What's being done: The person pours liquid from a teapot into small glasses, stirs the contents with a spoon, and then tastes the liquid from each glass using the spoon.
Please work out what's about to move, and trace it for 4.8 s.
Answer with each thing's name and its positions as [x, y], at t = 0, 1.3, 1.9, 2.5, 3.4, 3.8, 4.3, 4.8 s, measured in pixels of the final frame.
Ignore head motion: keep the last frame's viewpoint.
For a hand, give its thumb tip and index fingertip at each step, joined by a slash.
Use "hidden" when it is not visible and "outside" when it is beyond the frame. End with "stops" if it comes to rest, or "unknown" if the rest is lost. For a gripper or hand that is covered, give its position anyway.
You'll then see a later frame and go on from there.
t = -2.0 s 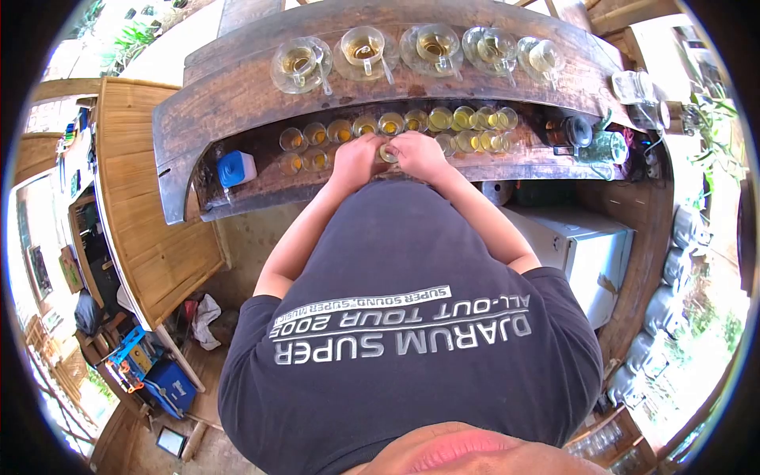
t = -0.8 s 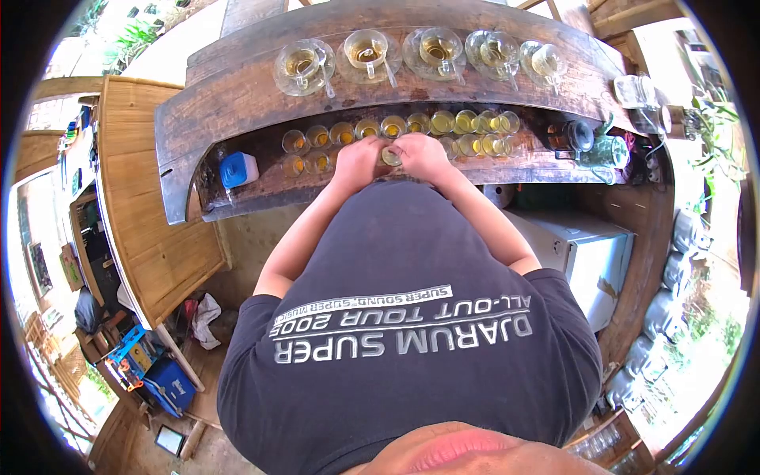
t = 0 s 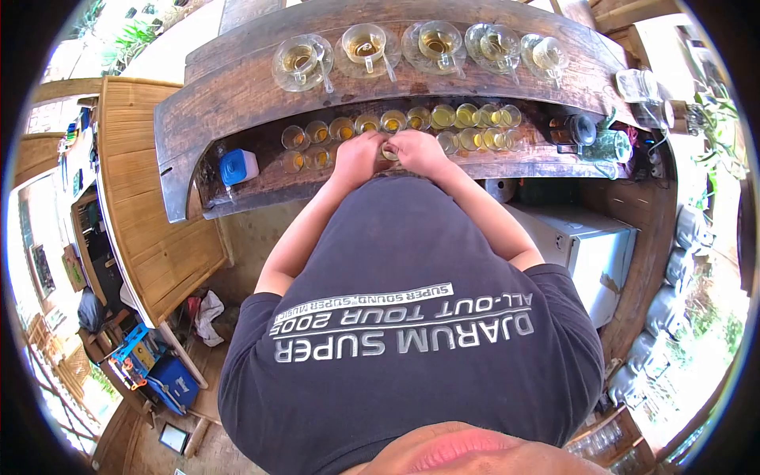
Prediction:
small metal spoon: [388, 147] [394, 143] [394, 143] [394, 142] [390, 147] [399, 161] [462, 178] [534, 165]
left hand: [388, 161]/[387, 138] [391, 163]/[386, 139] [390, 161]/[385, 138] [390, 163]/[386, 139] [389, 161]/[387, 137] [389, 164]/[388, 133] [423, 185]/[420, 165] [526, 196]/[525, 172]
right hand: [387, 145]/[390, 145] [397, 137]/[394, 138] [394, 139]/[395, 141] [395, 140]/[396, 140] [395, 145]/[399, 146] [409, 163]/[411, 161] [481, 180]/[477, 178] [537, 178]/[535, 175]

